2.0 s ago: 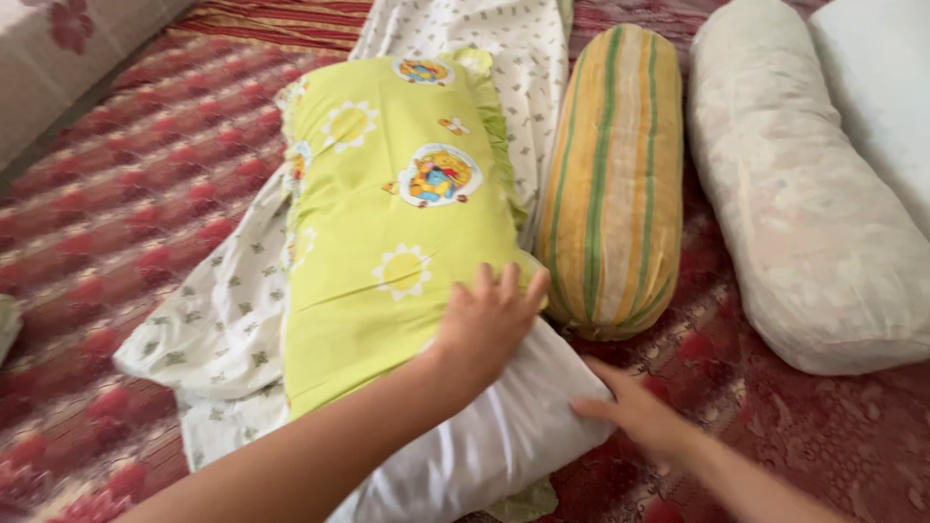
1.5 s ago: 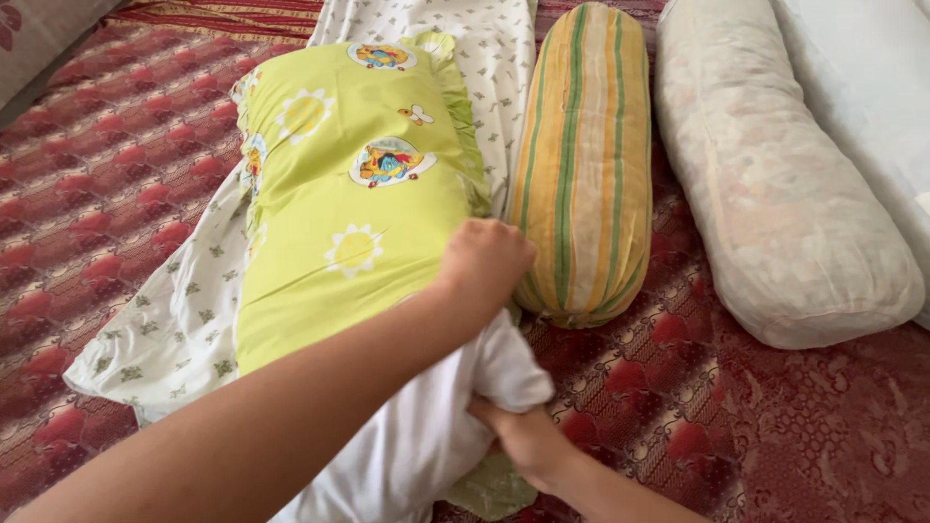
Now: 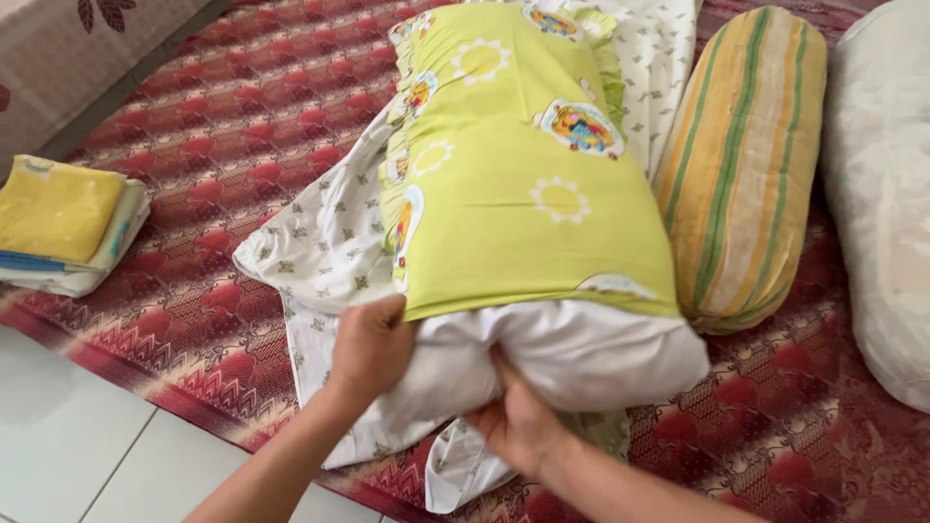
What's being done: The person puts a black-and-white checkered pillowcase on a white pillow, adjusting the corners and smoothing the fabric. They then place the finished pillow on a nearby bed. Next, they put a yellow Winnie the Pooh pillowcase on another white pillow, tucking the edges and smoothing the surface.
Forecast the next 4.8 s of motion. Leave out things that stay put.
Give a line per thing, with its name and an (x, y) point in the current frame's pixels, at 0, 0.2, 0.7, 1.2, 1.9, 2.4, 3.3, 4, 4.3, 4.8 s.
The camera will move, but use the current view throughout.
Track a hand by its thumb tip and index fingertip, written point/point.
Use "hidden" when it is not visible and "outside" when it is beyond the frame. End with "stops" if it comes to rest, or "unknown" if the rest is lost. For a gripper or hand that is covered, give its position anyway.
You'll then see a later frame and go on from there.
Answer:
yellow-green Winnie the Pooh pillowcase: (523, 174) (523, 162) (522, 133) (539, 197) (567, 218) (579, 215) (571, 232) (546, 217) (551, 141) (537, 133)
white pillow: (559, 356) (561, 333) (613, 271) (691, 360) hidden hidden hidden hidden hidden hidden
left hand: (420, 310)/(411, 318) (403, 294)/(398, 306) (416, 325)/(405, 340) (516, 389)/(489, 331) (764, 397)/(767, 389) (627, 420)/(669, 389) (512, 434)/(536, 416) (497, 228)/(436, 195) (515, 171)/(537, 167) (471, 239)/(474, 234)
right hand: (496, 345)/(463, 352) (501, 319)/(471, 317) (538, 266)/(515, 249) (605, 371)/(574, 356) (627, 354)/(626, 334) (611, 380)/(600, 365) (598, 434)/(580, 425) (622, 194)/(612, 191) (521, 71)/(516, 18) (518, 301)/(505, 276)

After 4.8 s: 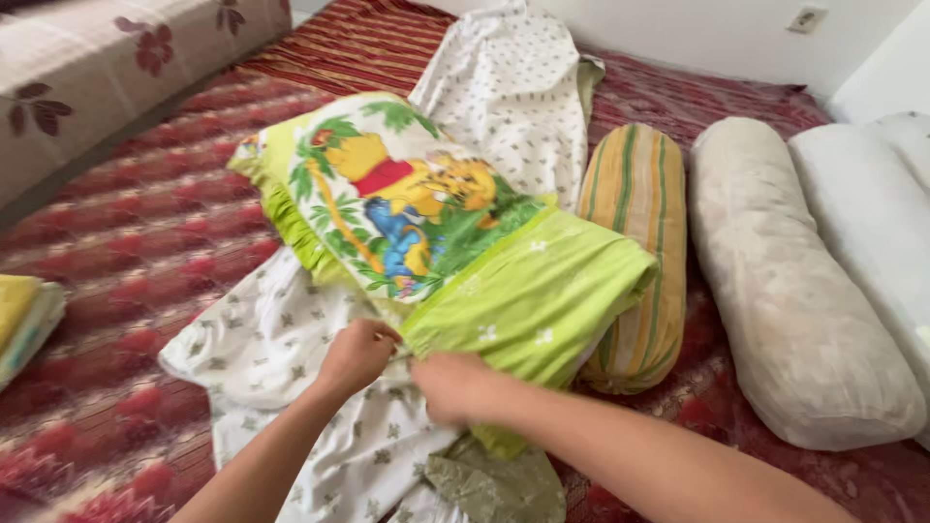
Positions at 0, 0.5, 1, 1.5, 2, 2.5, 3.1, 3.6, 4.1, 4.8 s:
yellow-green Winnie the Pooh pillowcase: (443, 247) (428, 268) (419, 261) (416, 266) (413, 281) (401, 282) (400, 281) (404, 285) (410, 284) (412, 289)
white pillow: hidden hidden (557, 387) (538, 428) (545, 396) (540, 402) (531, 431) (538, 427) (555, 420) (547, 434)
left hand: (391, 345)/(395, 340) (422, 383)/(404, 345) (411, 379)/(408, 374) (397, 379)/(402, 370) (419, 419)/(412, 395) (410, 410)/(402, 397) (411, 457)/(414, 424) (413, 460)/(426, 431) (438, 412)/(418, 402) (445, 385)/(426, 392)
right hand: (438, 402)/(425, 379) (536, 386)/(552, 399) (537, 305)/(480, 267) (580, 354)/(549, 336) (544, 329)/(539, 332) (455, 425)/(441, 421) (452, 407)/(446, 430) (460, 406)/(430, 395) (464, 413)/(440, 397) (514, 433)/(495, 395)

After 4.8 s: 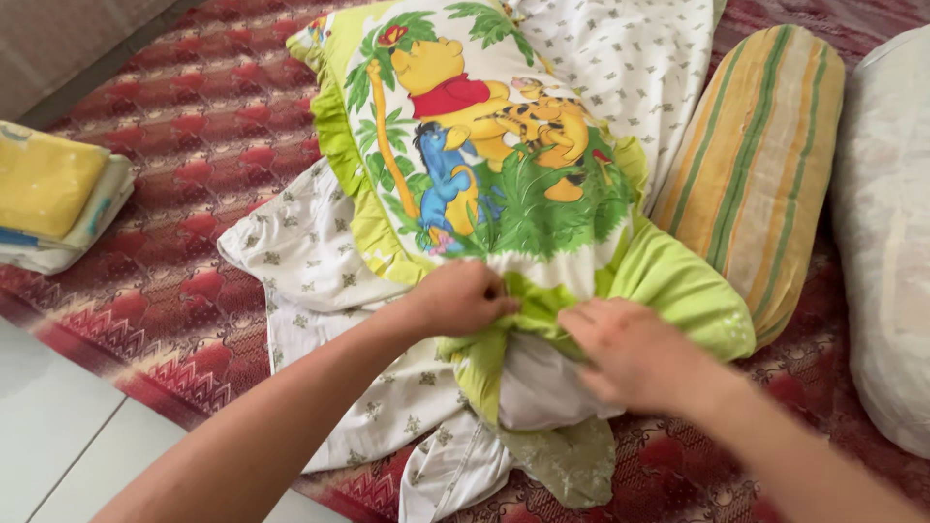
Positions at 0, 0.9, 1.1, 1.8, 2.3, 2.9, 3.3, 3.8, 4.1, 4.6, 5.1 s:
yellow-green Winnie the Pooh pillowcase: (494, 196) (526, 179) (541, 170) (539, 181) (556, 184) (563, 190) (586, 192) (560, 198) (565, 197) stops
left hand: (515, 305)/(493, 309) (547, 300)/(538, 288) (573, 321)/(550, 323) (554, 177)/(537, 180) (648, 260)/(639, 253) (673, 268)/(664, 264) (709, 272)/(700, 260) (659, 313)/(625, 282) (664, 279)/(649, 272) (682, 270)/(671, 253) (573, 249)/(576, 233)
right hand: (584, 371)/(570, 327) (702, 261)/(691, 261) (699, 218)/(700, 229) (689, 301)/(700, 293) (697, 272)/(694, 292) (695, 310)/(701, 293) (714, 286)/(707, 264) (756, 222)/(735, 248) (743, 230)/(730, 246) (729, 217)/(732, 253) (705, 227)/(695, 257)

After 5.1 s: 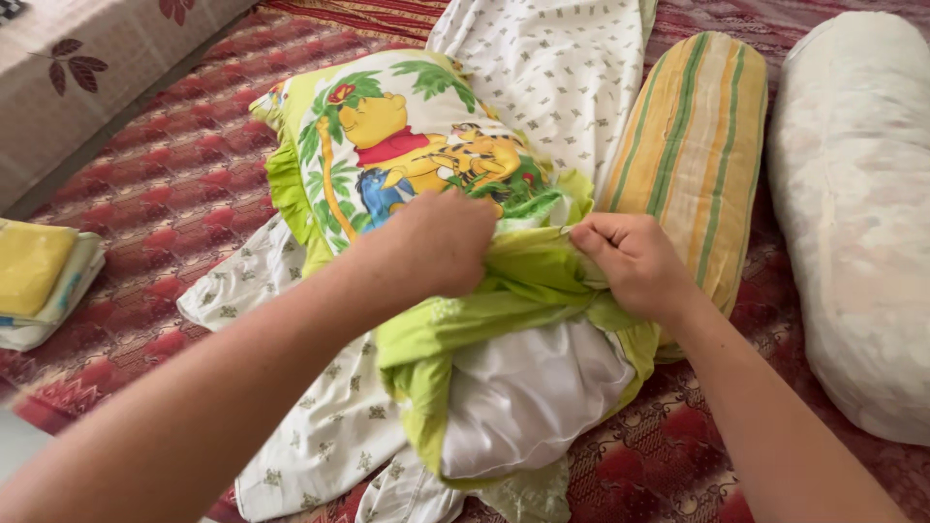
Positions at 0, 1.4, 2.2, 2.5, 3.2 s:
yellow-green Winnie the Pooh pillowcase: (450, 218) (428, 240) (391, 249) (398, 233) (412, 252)
white pillow: (530, 395) (481, 466) (452, 473) (452, 473) (482, 475)
left hand: (460, 265)/(463, 249) (398, 299)/(397, 296) (459, 317)/(452, 327) (453, 364)/(443, 345) (440, 365)/(430, 359)
right hand: (574, 228)/(576, 257) (439, 447)/(460, 429) (437, 379)/(448, 345) (516, 334)/(498, 315) (457, 440)/(460, 378)

